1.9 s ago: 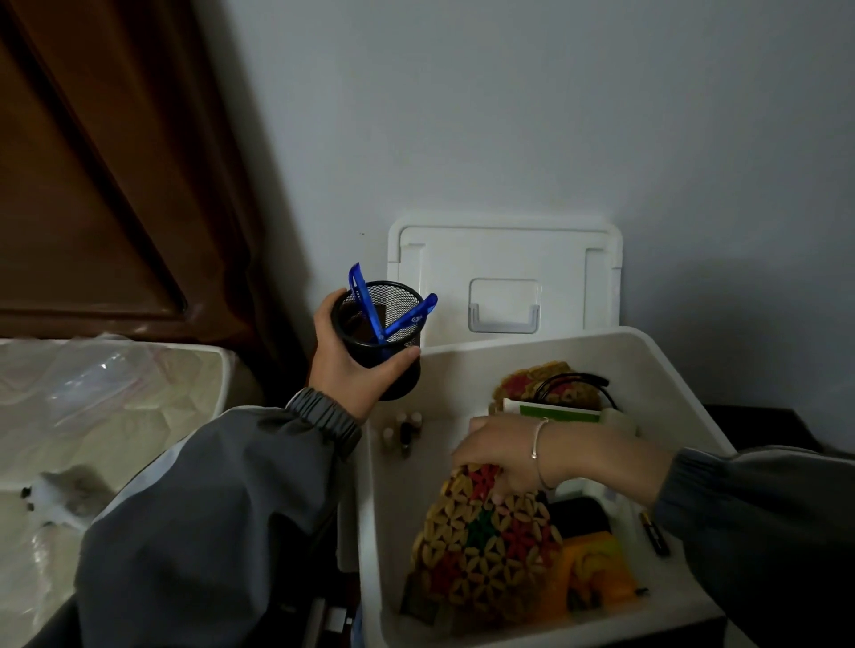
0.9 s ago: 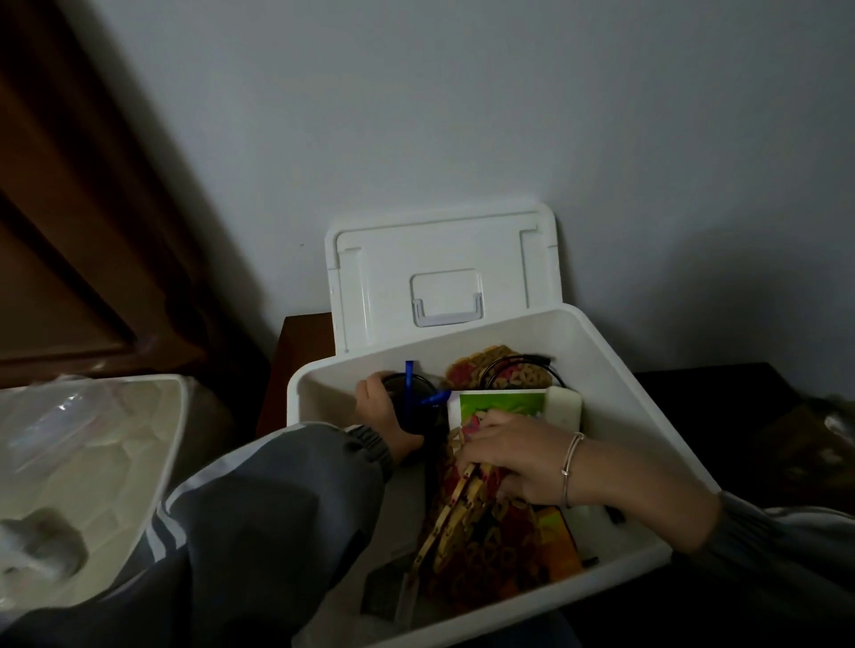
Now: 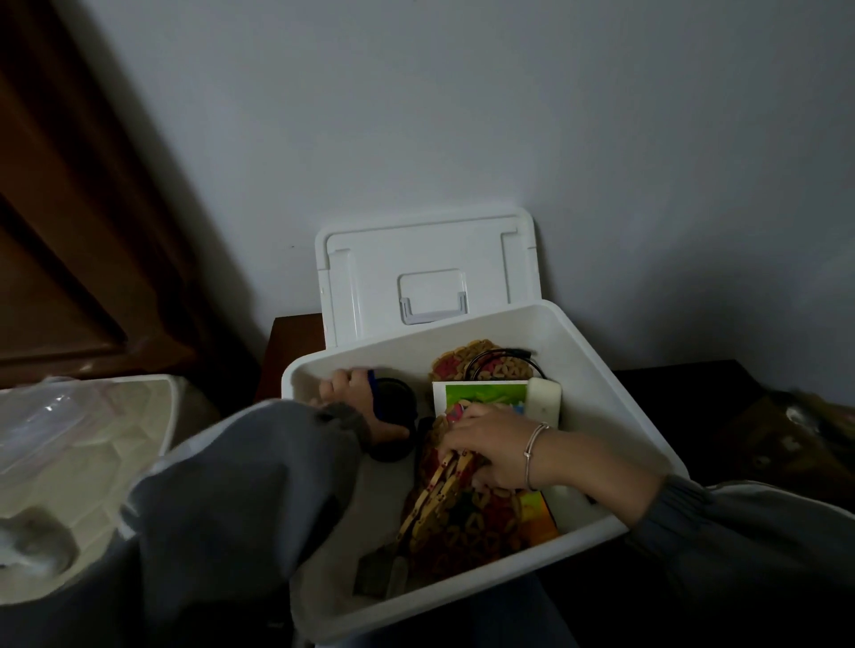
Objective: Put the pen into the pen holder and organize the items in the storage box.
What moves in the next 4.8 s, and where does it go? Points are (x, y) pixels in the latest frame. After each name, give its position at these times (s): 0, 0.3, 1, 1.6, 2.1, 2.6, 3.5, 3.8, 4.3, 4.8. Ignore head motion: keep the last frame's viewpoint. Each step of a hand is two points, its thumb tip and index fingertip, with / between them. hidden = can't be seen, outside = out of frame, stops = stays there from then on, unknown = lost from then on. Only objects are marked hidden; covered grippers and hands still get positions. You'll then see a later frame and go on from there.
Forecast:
black mesh pen holder with blue pens: (390, 417) (373, 400) (373, 400) (373, 400) (373, 400) (373, 400) (373, 400) (373, 400) hidden hidden
white plastic storage box: (470, 468) (470, 468) (453, 448) (448, 433) (440, 433) stops
woven flower coaster: (441, 501) (443, 520) (412, 482) (417, 449) (368, 425) (365, 397) (291, 368) (280, 371) (304, 375) (310, 400)
woven flower coaster: hidden hidden hidden hidden hidden (365, 491) (360, 478) (355, 475) (405, 344) (362, 370)
left hand: (402, 425)/(362, 369) (302, 438)/(260, 390) (287, 482)/(290, 471) (402, 456)/(379, 393) (355, 415)/(359, 387) (352, 392)/(359, 372) (284, 379)/(291, 355) (275, 378)/(281, 354) (293, 372)/(310, 358) (258, 356)/(352, 353)
right hand: (466, 477)/(434, 451) (447, 490)/(418, 465) (568, 450)/(597, 378) (562, 439)/(590, 372) (552, 427)/(572, 376) (397, 350)/(388, 352) (399, 505)/(374, 462) (391, 444)/(386, 439) (467, 333)/(452, 316) (396, 365)/(400, 348)

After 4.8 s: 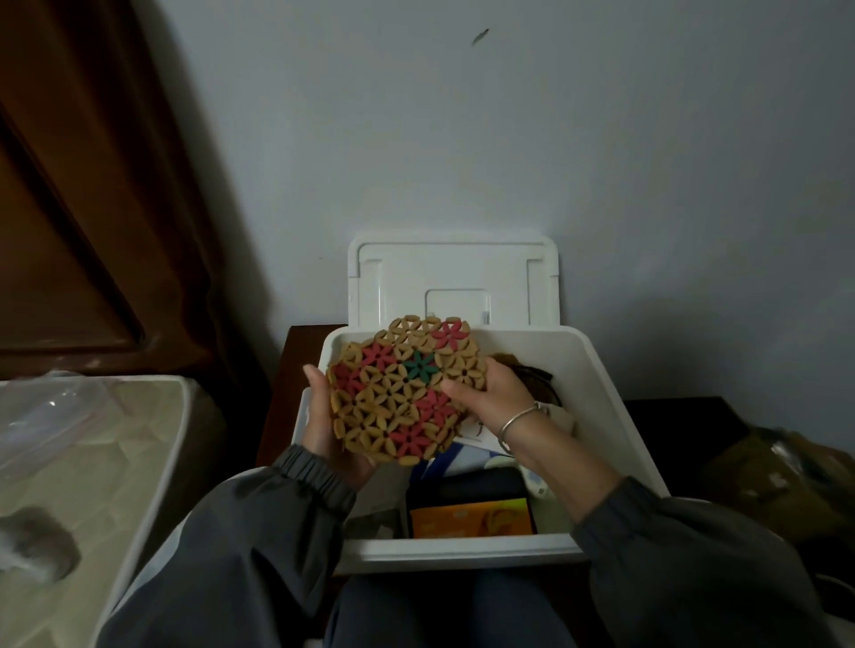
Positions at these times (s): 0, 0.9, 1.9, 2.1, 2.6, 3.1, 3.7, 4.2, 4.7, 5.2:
woven flower coaster: (417, 381) (374, 378) (377, 381) (378, 381) (379, 381) (379, 380) (378, 381) (380, 384) (379, 388) hidden
woven flower coaster: (521, 374) (521, 374) (521, 374) (521, 374) (521, 374) (521, 374) (475, 375) (476, 378) (500, 324) (464, 408)
coiled black cable: (537, 382) (505, 376) (516, 380) (513, 380) (518, 383) (516, 385) hidden hidden (483, 328) (483, 328)
left hand: (309, 361)/(394, 365) (366, 377)/(380, 373) (369, 379)/(381, 372) (370, 379)/(382, 374) (369, 378)/(381, 372) (370, 379)/(384, 371) (368, 380)/(381, 373) (372, 382)/(382, 377) (380, 382)/(374, 383) (371, 375)/(440, 382)
right hand: (440, 379)/(442, 363) (510, 375)/(491, 352) (524, 372)/(529, 360) (515, 379)/(524, 372) (510, 380)/(522, 374) (502, 384)/(514, 380) (491, 377)/(494, 355) (489, 377)/(494, 365) (537, 301)/(538, 297) (542, 359)/(527, 363)

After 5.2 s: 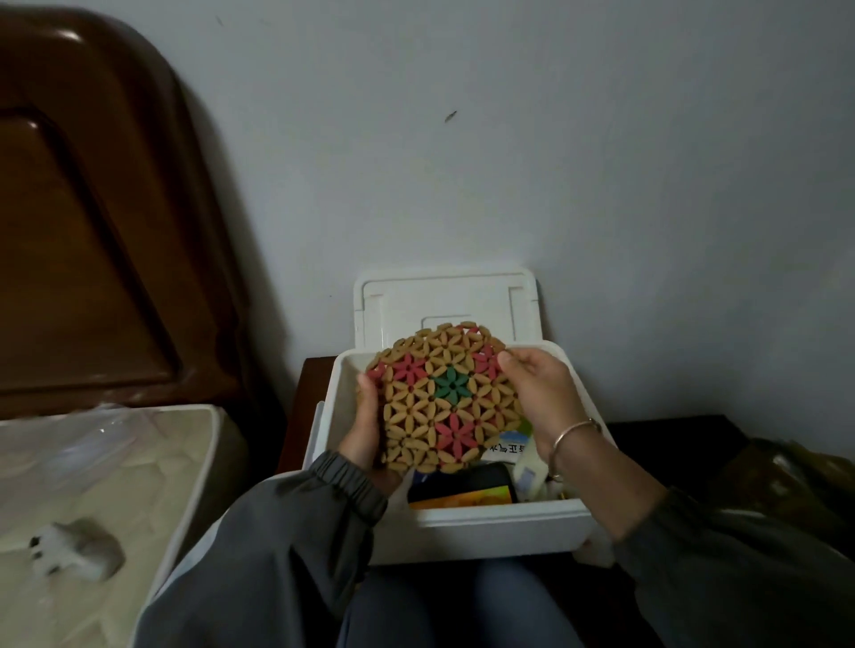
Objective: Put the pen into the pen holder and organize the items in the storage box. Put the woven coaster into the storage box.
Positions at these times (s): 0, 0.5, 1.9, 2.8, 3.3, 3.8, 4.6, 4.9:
white plastic storage box: (468, 454) (478, 452) (444, 378) (435, 378) stops
woven flower coaster: (444, 395) (358, 436) (345, 373) (454, 444) (463, 448) stops
left hand: (368, 368)/(426, 380) (346, 428)/(361, 424) (334, 368)/(330, 360) (445, 468)/(426, 420) (453, 470)/(431, 433) (457, 464)/(430, 416) (467, 459)/(438, 410) (463, 460)/(441, 417)
right hand: (503, 353)/(491, 357) (490, 494)/(481, 462) (453, 398)/(453, 391) (465, 469)/(478, 422) (474, 471)/(487, 428) (474, 472)/(490, 436) (474, 467)/(495, 427) (493, 437)/(498, 421)

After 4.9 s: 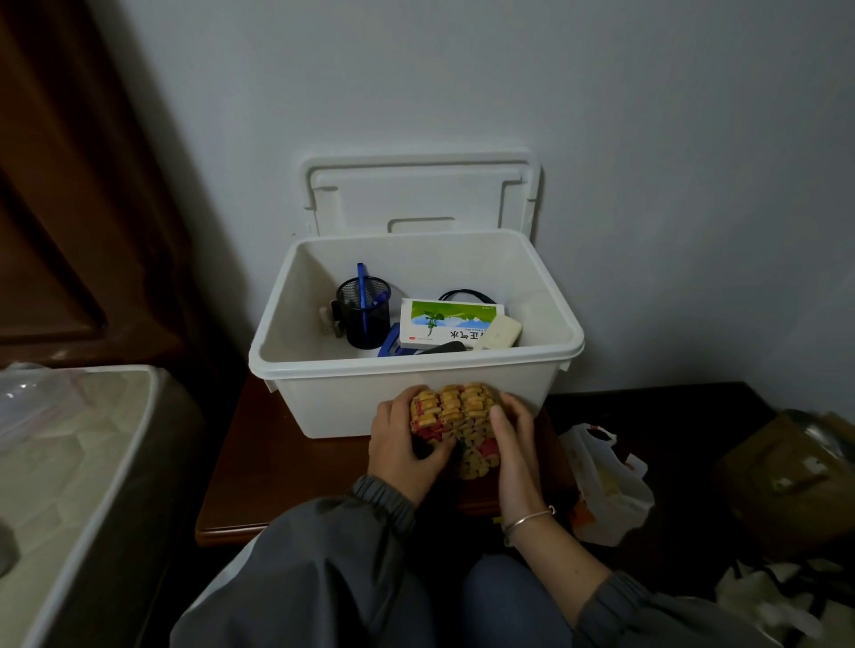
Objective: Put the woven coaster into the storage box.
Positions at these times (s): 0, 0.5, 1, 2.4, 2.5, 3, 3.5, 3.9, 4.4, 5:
white plastic storage box: (417, 331) (417, 331) (417, 331) (427, 317) (427, 319) (437, 381) (441, 403) (429, 409) stops
woven flower coaster: (456, 425) (446, 428) (447, 440) (263, 312) (258, 309) (269, 333) (293, 339) (272, 320) (271, 322) (255, 321)
orange carton: hidden hidden hidden hidden hidden (365, 421) (365, 421) (365, 421) (391, 460) (326, 444)
black flat case: hidden hidden hidden hidden hidden (379, 399) (379, 399) (379, 399) (375, 435) (312, 477)
left hand: (452, 439)/(424, 383) (454, 449)/(425, 415) (453, 443)/(414, 416) (246, 310)/(251, 301) (239, 308)/(242, 298) (254, 340)/(258, 324) (280, 351)/(257, 330) (259, 332)/(232, 309) (256, 333)/(236, 308) (240, 336)/(234, 314)
right hand: (492, 410)/(498, 389) (484, 411)/(481, 402) (467, 456)/(475, 409) (430, 363)/(418, 352) (433, 364)/(421, 355) (446, 457)/(430, 446) (438, 510)/(420, 486) (434, 455)/(428, 405) (439, 495)/(425, 464) (338, 453)/(362, 428)

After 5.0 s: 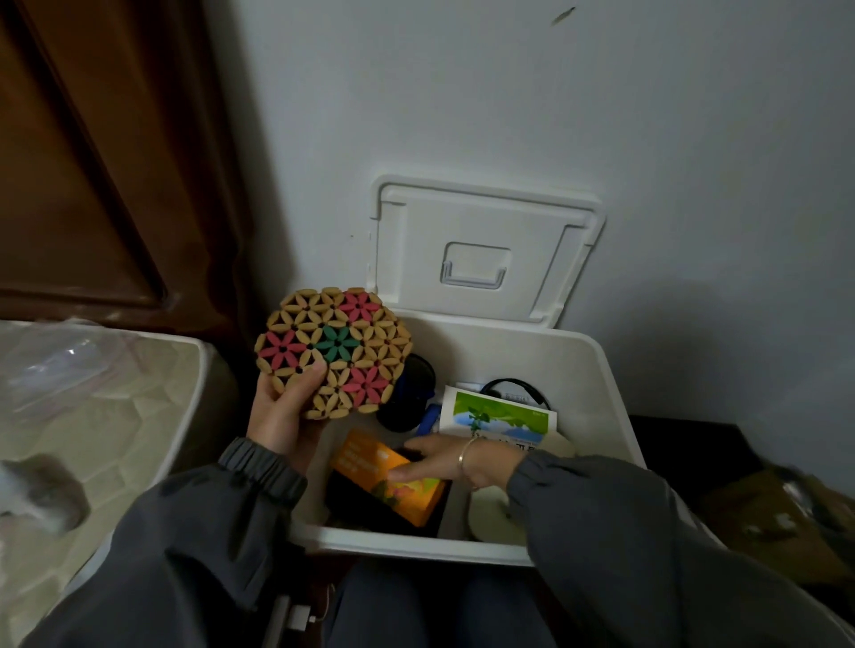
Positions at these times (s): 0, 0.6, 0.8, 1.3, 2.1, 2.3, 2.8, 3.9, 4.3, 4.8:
woven flower coaster: (334, 351) (350, 358) (347, 357) (344, 357) (347, 358) stops
handful of black and gold batteries: (567, 527) (567, 527) (567, 527) (567, 527) (567, 527) (567, 527) (567, 527) (502, 508) (480, 514) (475, 522)
cream plastic handheld device: (505, 508) (519, 510) (521, 512) (504, 505) (486, 399) (482, 407) stops
left hand: (325, 369)/(312, 338) (342, 377)/(320, 337) stops
right hand: (387, 474)/(402, 444) (507, 495)/(469, 484) (510, 489)/(475, 481) (516, 507)/(482, 465) (504, 372)/(502, 397) (512, 374)/(516, 427) (525, 437)/(521, 445) (513, 529)/(503, 515) (493, 546)/(468, 492) (491, 542)/(477, 501)

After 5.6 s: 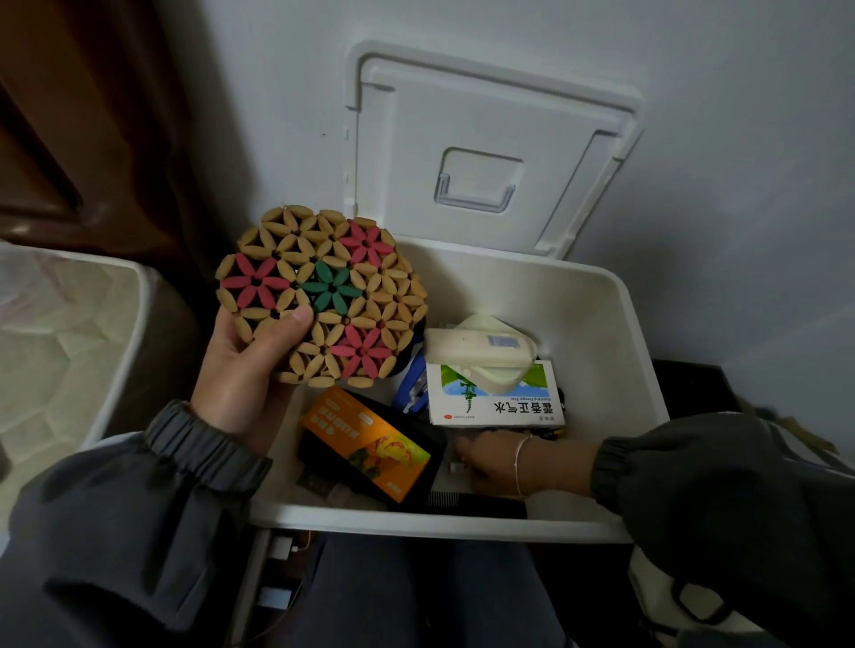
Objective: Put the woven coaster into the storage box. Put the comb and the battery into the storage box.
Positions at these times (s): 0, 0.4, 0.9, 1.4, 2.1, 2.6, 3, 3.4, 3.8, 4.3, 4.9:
woven flower coaster: (322, 295) (332, 302) (331, 302) (332, 302) (347, 311) (510, 447) (511, 481) (513, 463) (509, 459) (486, 444) (442, 431)
black comb: (476, 505) (476, 505) (476, 505) (476, 505) (563, 449) (625, 349) (623, 328) (622, 327) (616, 327) (614, 327) (500, 319)
handful of black and gold batteries: (462, 466) (567, 421) (489, 460) (479, 477) (597, 411) (684, 355) (685, 355) (683, 355) (676, 353) (673, 355) (543, 314)
left hand: (306, 316)/(287, 266) (315, 322)/(299, 270) (314, 323)/(295, 268) (317, 320)/(296, 269) (327, 323)/(323, 276) (516, 437)/(490, 432) (506, 469)/(489, 458) (512, 454)/(486, 438) (515, 449)/(485, 421) (490, 425)/(462, 417) (448, 437)/(434, 408)
right hand: (474, 477)/(472, 459) (538, 427)/(536, 419) (471, 483)/(482, 477) (475, 501)/(490, 491) (564, 448)/(564, 443) (627, 350)/(640, 359) (626, 340)/(644, 346) (627, 339)/(642, 345) (625, 339)/(633, 343) (623, 337)/(630, 344) (525, 314)/(522, 318)

